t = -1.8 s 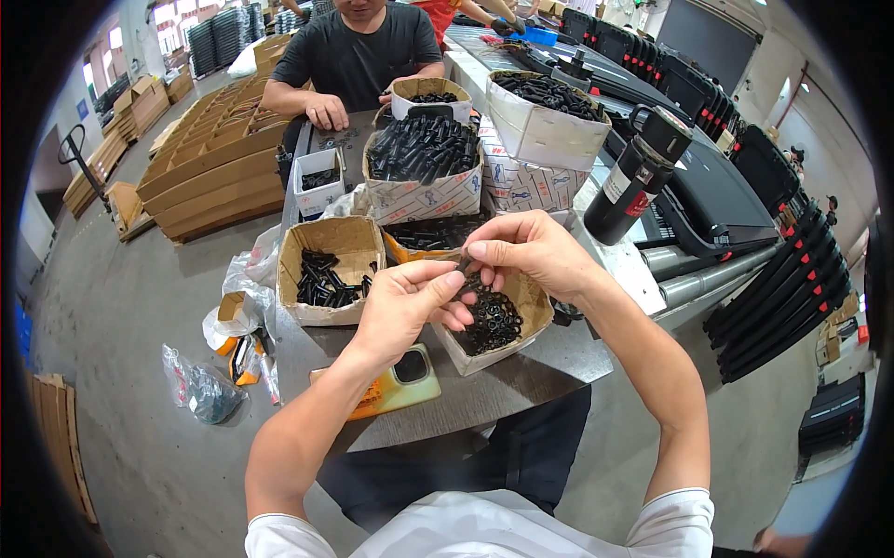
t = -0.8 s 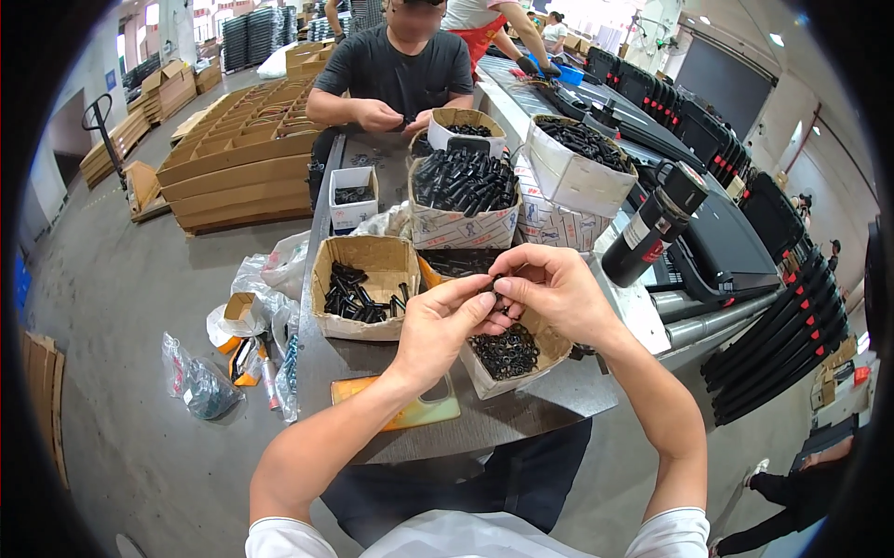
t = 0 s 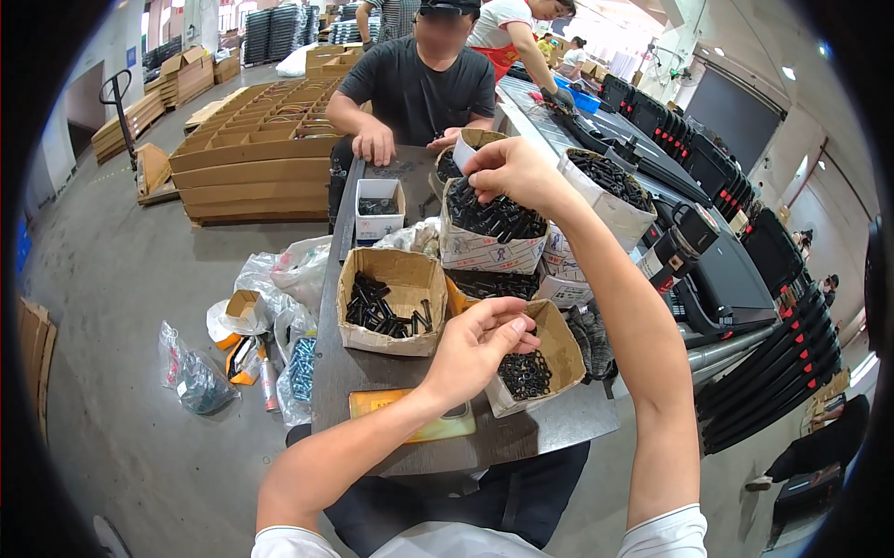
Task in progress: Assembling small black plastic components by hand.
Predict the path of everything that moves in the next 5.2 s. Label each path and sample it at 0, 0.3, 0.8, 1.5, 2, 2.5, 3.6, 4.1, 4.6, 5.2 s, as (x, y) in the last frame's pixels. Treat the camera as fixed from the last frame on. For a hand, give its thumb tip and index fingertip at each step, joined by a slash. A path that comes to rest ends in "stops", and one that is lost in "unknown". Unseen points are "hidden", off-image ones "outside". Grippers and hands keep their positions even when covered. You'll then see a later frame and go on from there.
black bolts with washers: hidden hidden hidden hidden (397, 283) (516, 303) (510, 307) (506, 319) stops
left hand: (520, 319)/(526, 305) (521, 324)/(530, 312) (398, 262)/(405, 251) (398, 331)/(397, 323) (397, 287)/(404, 282) (507, 309)/(514, 288) (502, 316)/(498, 287) (493, 319)/(494, 301) (492, 320)/(494, 302) (493, 324)/(496, 310)
right hand: (472, 182)/(467, 176) (469, 190)/(465, 185) (498, 190)/(493, 178) (556, 464)/(538, 445) (544, 355)/(537, 345) (531, 318)/(534, 291) (526, 316)/(524, 302) (534, 335)/(527, 319) (525, 359)/(522, 351) (537, 332)/(523, 335)

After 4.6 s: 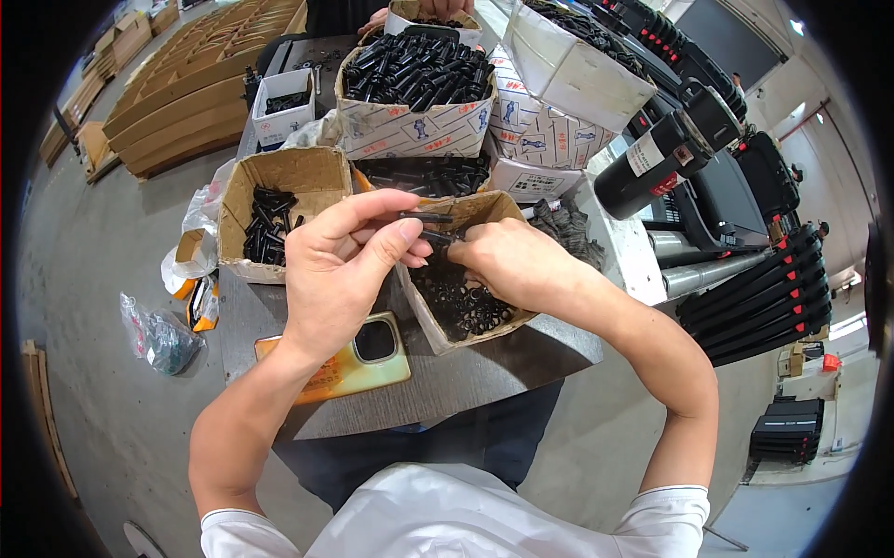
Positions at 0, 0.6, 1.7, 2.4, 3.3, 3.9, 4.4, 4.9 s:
black bolts with washers: (432, 226) (435, 233) (425, 219) (418, 207) (418, 205) (419, 205) (418, 204) (409, 206)
left hand: (408, 226)/(413, 200) (414, 232)/(419, 210) (411, 227)/(410, 207) (395, 213)/(397, 200) (398, 216)/(394, 201) (395, 214)/(394, 200) (399, 216)/(398, 203) (388, 207)/(393, 199)
right hand: (477, 272)/(473, 262) (485, 238)/(467, 242) (468, 230)/(452, 221) (453, 199)/(434, 199) (460, 199)/(441, 202) (454, 189)/(439, 199) (454, 184)/(439, 194) (426, 208)/(429, 193)

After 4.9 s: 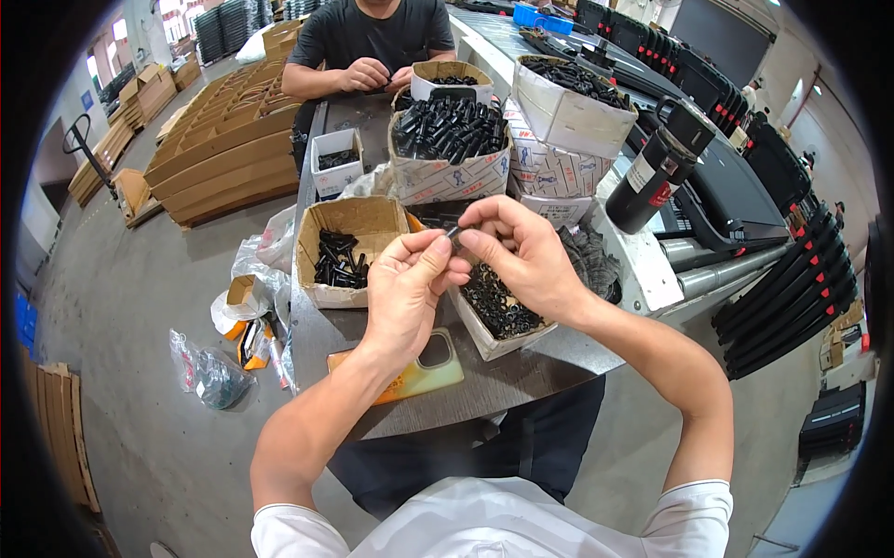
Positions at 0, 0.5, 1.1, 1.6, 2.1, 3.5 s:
black bolts with washers: (454, 237) (457, 241) (474, 250) (477, 256) (486, 260) (468, 250)
left hand: (438, 239)/(441, 233) (437, 242)/(445, 233) (449, 247)/(455, 236) (458, 252)/(461, 244) (463, 257)/(468, 248) (454, 254)/(458, 245)
right hand: (467, 237)/(468, 226) (525, 270)/(511, 270) (521, 289)/(523, 283) (517, 260)/(519, 262) (512, 239)/(497, 236) (478, 244)/(471, 240)

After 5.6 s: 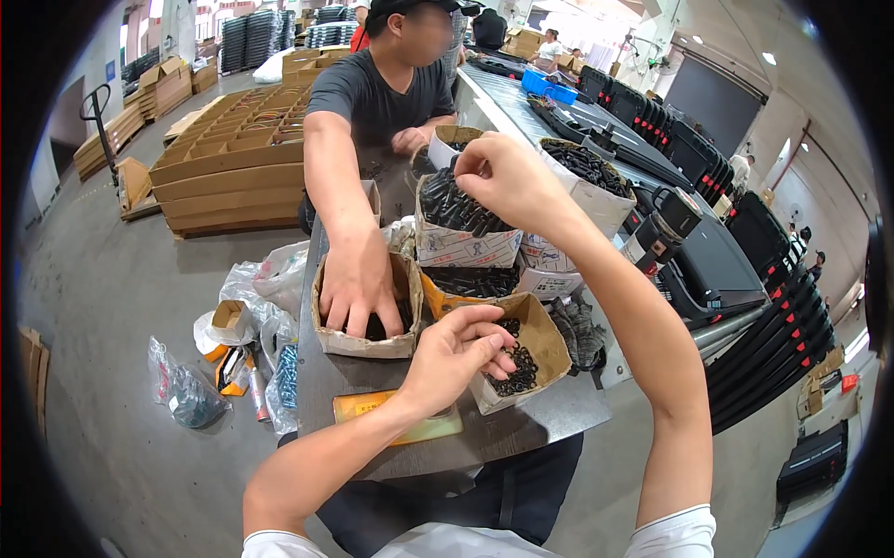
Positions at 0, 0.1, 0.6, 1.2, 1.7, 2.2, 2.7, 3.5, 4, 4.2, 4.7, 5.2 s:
black bolts with washers: hidden hidden hidden hidden hidden hidden (462, 318) (496, 327) (498, 319) (496, 318) (490, 311) (472, 311)
left hand: (497, 337)/(502, 313) (494, 334)/(501, 315) (375, 309)/(381, 294) (377, 328)/(385, 295) (376, 311)/(381, 305) (380, 306)/(382, 298) (467, 326)/(468, 321) (485, 339)/(489, 326) (492, 333)/(497, 322) (491, 328)/(495, 318) (485, 321)/(485, 314) (453, 302)/(455, 292)
right hand: (471, 184)/(470, 179) (492, 229)/(489, 226) (506, 388)/(488, 355) (511, 366)/(502, 366) (510, 358)/(503, 354) (508, 347)/(496, 343) (510, 331)/(499, 333) (519, 312)/(506, 301) (510, 302)/(499, 292) (507, 300)/(496, 296) (508, 307)/(504, 301) (510, 314)/(504, 305)

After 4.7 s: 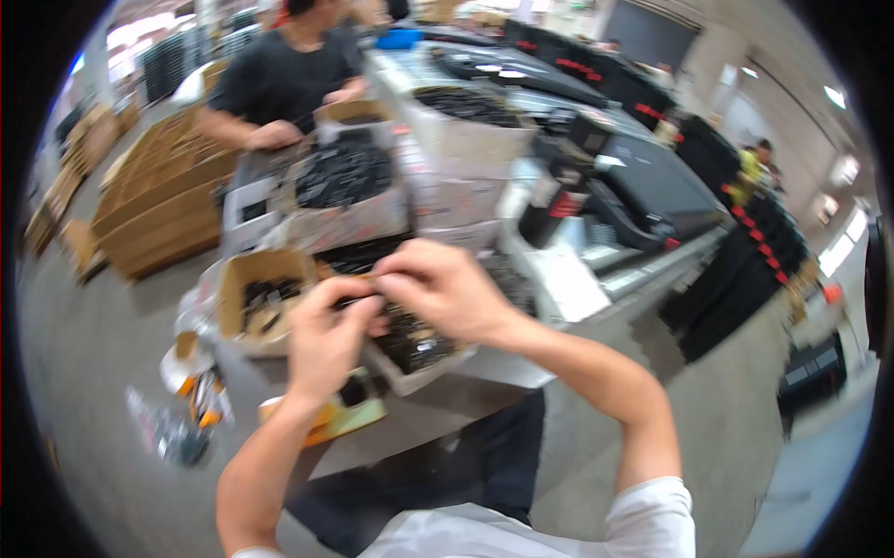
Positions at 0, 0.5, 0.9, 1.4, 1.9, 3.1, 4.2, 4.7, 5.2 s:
black bolts with washers: (372, 290) (349, 295) (348, 287) (348, 297) (352, 287) (385, 308) (373, 297) stops
small black washer: hidden hidden hidden hidden hidden hidden (397, 273) (379, 281) hidden
left hand: (370, 301)/(371, 293) (330, 289)/(337, 278) (321, 284)/(332, 271) (330, 286)/(341, 268) (327, 286)/(338, 275) (364, 299)/(374, 294) (353, 289)/(367, 288) (355, 290)/(370, 291) (345, 285)/(362, 287)
right hand: (386, 282)/(383, 276) (383, 290)/(378, 281) (386, 296)/(382, 290) (369, 285)/(365, 277) (424, 317)/(423, 309) (408, 287)/(406, 294) (402, 265)/(387, 265) (386, 270)/(377, 273) (392, 287)/(388, 268)

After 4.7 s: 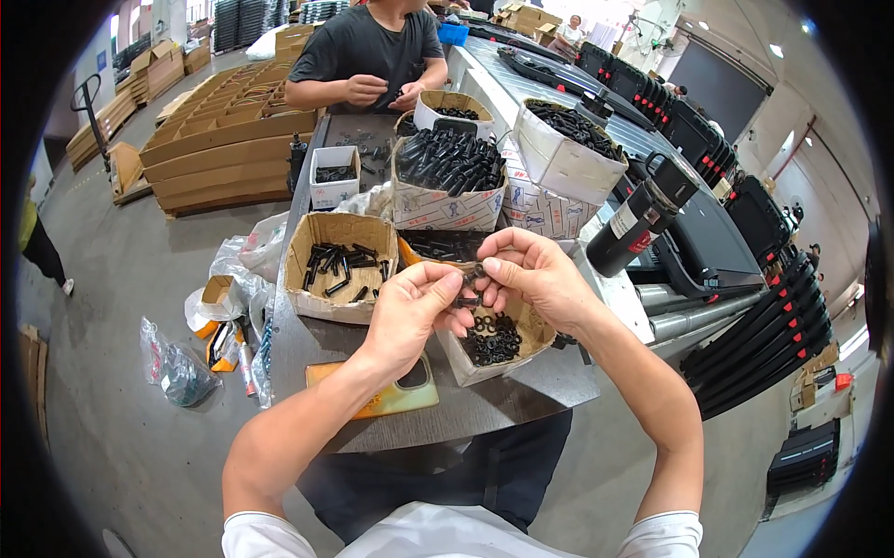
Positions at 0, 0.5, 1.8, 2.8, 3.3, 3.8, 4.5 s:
black bolts with washers: (469, 286) (463, 283) (439, 146) hidden hidden hidden hidden
left hand: (455, 273)/(465, 278) (445, 266)/(458, 273) (478, 300)/(489, 288) (351, 264)/(360, 248) (362, 265)/(362, 262) (356, 262)/(355, 260) (368, 228)/(364, 224)
right hand: (490, 263)/(478, 263) (491, 280)/(488, 261) (432, 138)/(428, 137) (501, 312)/(497, 304) (505, 312)/(501, 303) (465, 338)/(464, 323) (480, 297)/(471, 294)

